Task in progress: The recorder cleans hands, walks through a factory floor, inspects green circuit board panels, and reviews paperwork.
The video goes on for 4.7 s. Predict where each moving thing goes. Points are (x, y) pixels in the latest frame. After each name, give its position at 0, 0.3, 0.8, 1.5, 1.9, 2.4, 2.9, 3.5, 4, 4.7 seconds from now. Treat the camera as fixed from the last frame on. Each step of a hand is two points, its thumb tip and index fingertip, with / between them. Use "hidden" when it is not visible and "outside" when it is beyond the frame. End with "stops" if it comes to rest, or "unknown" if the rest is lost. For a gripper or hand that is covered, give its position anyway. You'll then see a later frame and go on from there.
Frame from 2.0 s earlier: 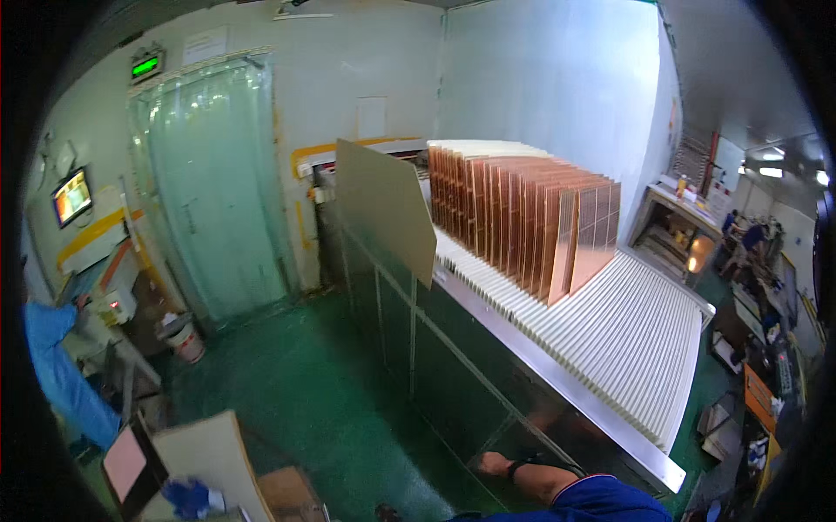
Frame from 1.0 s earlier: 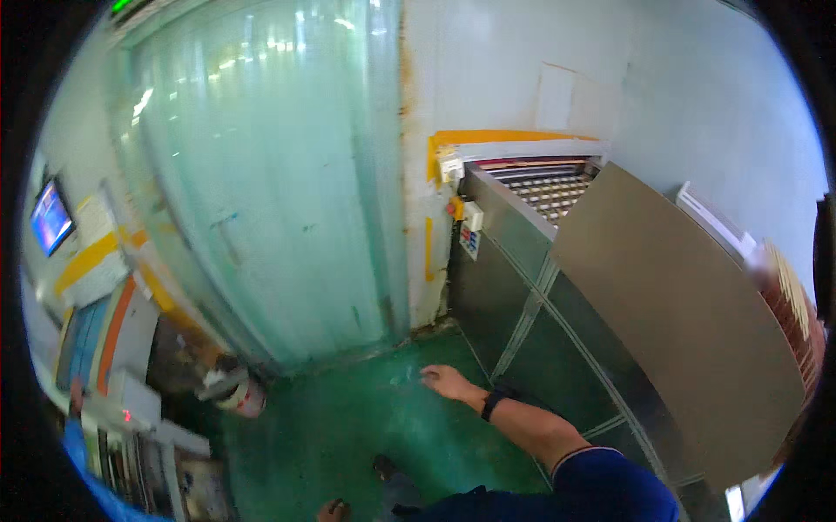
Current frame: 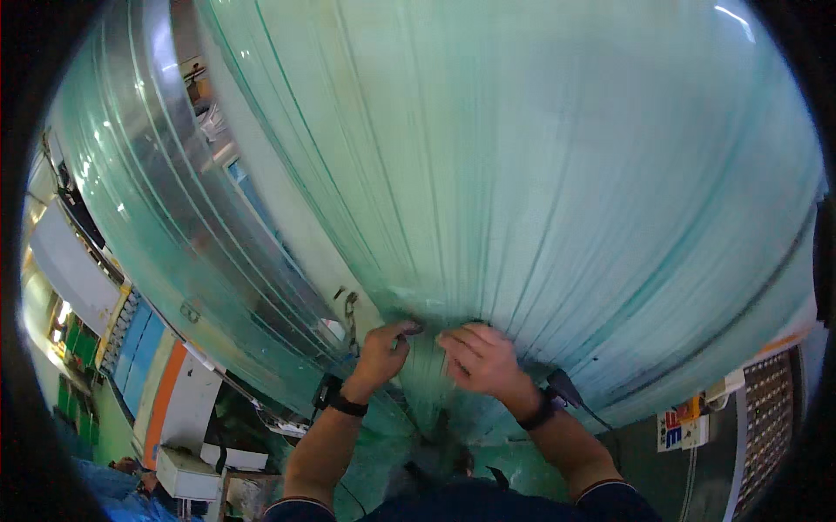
translucent green strip curtain: (451, 196) (408, 200) hidden hidden hidden hidden hidden hidden hidden hidden
pale swinging door: (307, 241) (493, 155) (565, 94) (661, 248) hidden hidden hidden hidden hidden hidden
left hand: (399, 338)/(408, 326) (314, 291)/(310, 277) (350, 196)/(353, 193) (409, 164)/(421, 171) (442, 127)/(456, 133) (433, 114)/(445, 116) (389, 162)/(382, 164) (394, 158)/(391, 160) (396, 172)/(391, 174) (389, 169)/(384, 172)
right hand: (451, 356)/(441, 339) (463, 313)/(462, 279) (546, 197)/(566, 172) (592, 231)/(596, 232) (587, 200)/(588, 202) (535, 170)/(534, 172) (509, 129)/(508, 130) (501, 125)/(502, 126) (506, 128)/(506, 130) (494, 132)/(495, 135)

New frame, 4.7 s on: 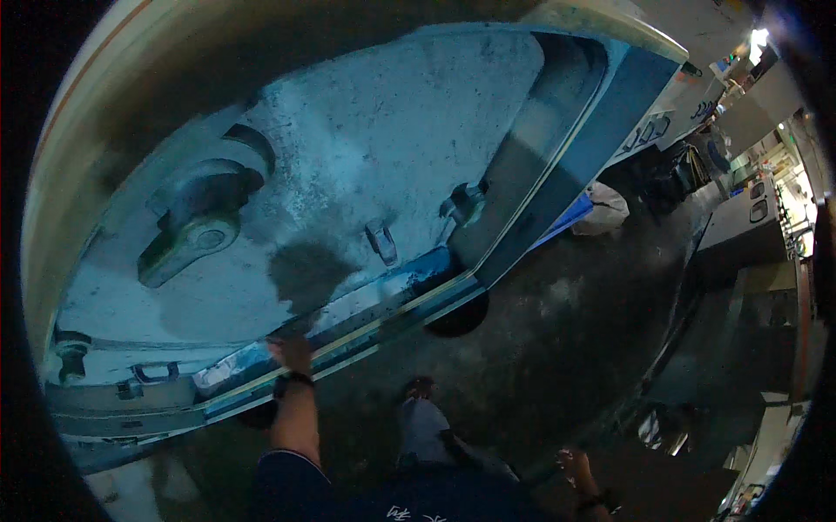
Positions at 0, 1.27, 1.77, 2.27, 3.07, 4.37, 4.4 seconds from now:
left hand: (289, 336)/(276, 334) (639, 332)/(641, 326) (722, 384)/(731, 361) (759, 304)/(755, 300) (767, 245)/(766, 249) (765, 178)/(767, 189) (764, 178)/(767, 189)
right hand: (562, 456)/(560, 456) (643, 340)/(648, 317) (737, 379)/(730, 349) (755, 315)/(750, 303) (772, 245)/(773, 246) (767, 183)/(770, 184) (767, 182)/(770, 184)

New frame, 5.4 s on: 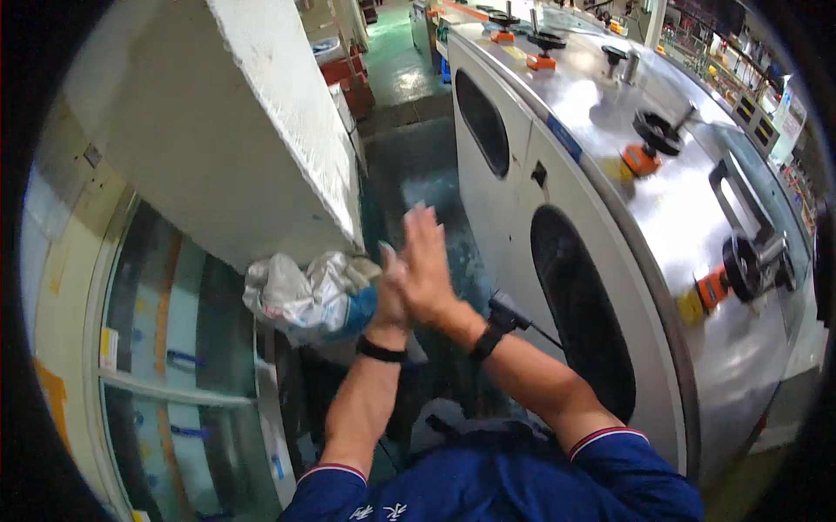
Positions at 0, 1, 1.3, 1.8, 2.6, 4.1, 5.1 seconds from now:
left hand: (385, 244)/(426, 220) (434, 88)/(435, 78) (423, 73)/(425, 67) (386, 47)/(399, 48) (361, 37)/(374, 35) (394, 14)/(391, 13) (368, 6)/(373, 5)
right hand: (387, 266)/(416, 214) (440, 69)/(418, 76) (418, 67)/(413, 72) (400, 46)/(395, 53) (367, 45)/(368, 39) (397, 9)/(390, 14) (370, 5)/(371, 3)

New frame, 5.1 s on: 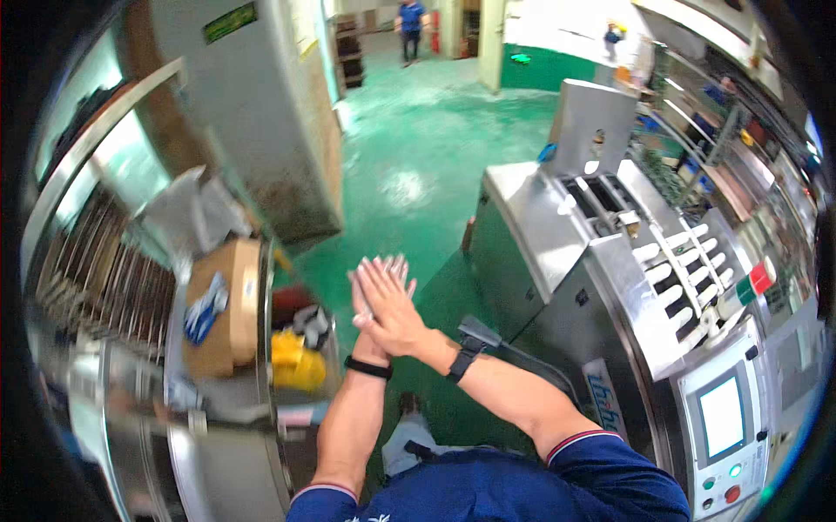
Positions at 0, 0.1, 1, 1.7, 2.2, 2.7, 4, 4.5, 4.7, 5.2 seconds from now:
left hand: (354, 281)/(386, 254) (355, 236)/(378, 205) (436, 94)/(439, 89) (509, 77)/(514, 82) (576, 90)/(580, 95) (577, 118)/(575, 118) (696, 222)/(694, 220) (737, 289)/(733, 286) (752, 314)/(751, 308) (792, 378)/(791, 386)
right hand: (366, 308)/(375, 263) (372, 237)/(386, 205) (444, 90)/(428, 95) (507, 71)/(509, 73) (587, 88)/(579, 90) (641, 145)/(639, 147) (748, 260)/(745, 258) (779, 326)/(776, 319) (781, 348)/(779, 348) (796, 386)/(793, 382)

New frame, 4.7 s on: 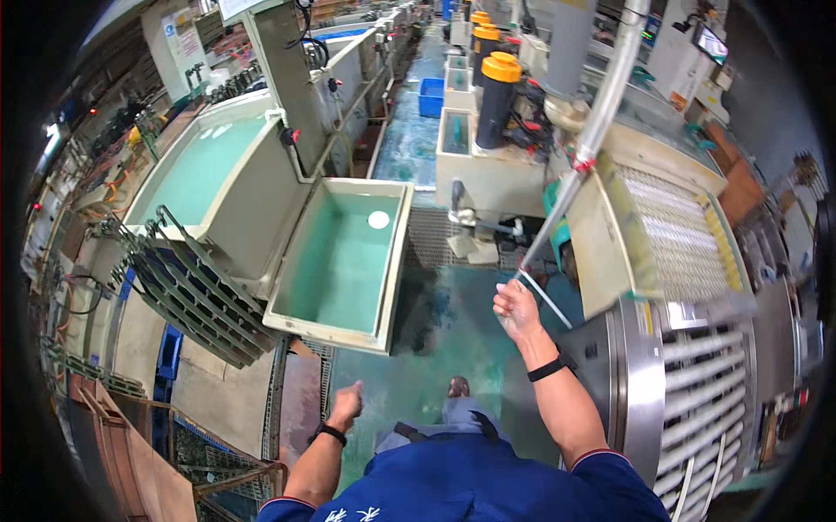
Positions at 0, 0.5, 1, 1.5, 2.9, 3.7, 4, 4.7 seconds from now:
left hand: (360, 382)/(359, 397) (406, 159)/(432, 159) (365, 118)/(381, 124) (348, 174)/(346, 178) (334, 192)/(331, 192) (320, 176)/(322, 178) (336, 186)/(336, 190) (319, 176)/(322, 175)
right hand: (504, 283)/(519, 295) (433, 141)/(436, 158) (384, 108)/(388, 116) (391, 145)/(394, 151) (377, 165)/(380, 169) (326, 173)/(323, 181) (328, 184)/(327, 190) (328, 170)/(327, 177)

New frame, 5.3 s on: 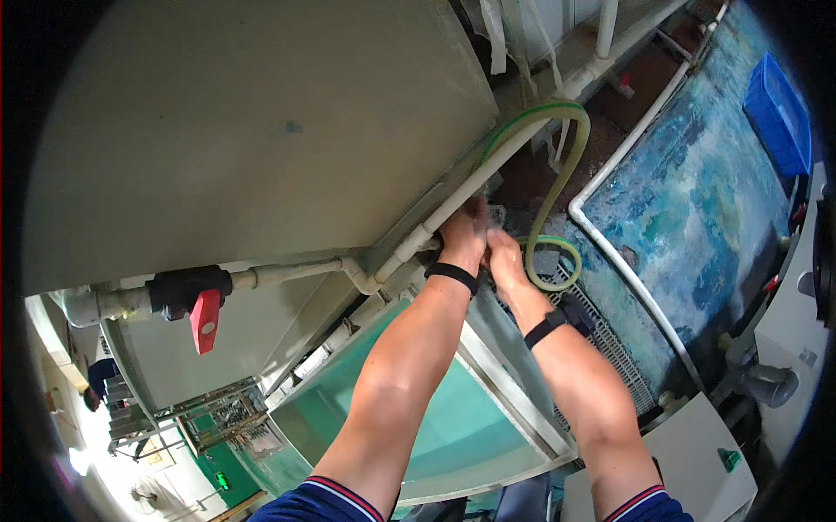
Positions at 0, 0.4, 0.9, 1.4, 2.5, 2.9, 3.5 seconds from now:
left hand: (458, 194)/(466, 194) (496, 198)/(496, 193) (465, 194)/(472, 191) (485, 220)/(504, 229) (142, 518)/(130, 490) outside/(183, 518) outside
right hand: (488, 229)/(474, 230) (508, 197)/(489, 201) (475, 252)/(476, 250) (481, 253)/(482, 247) unknown

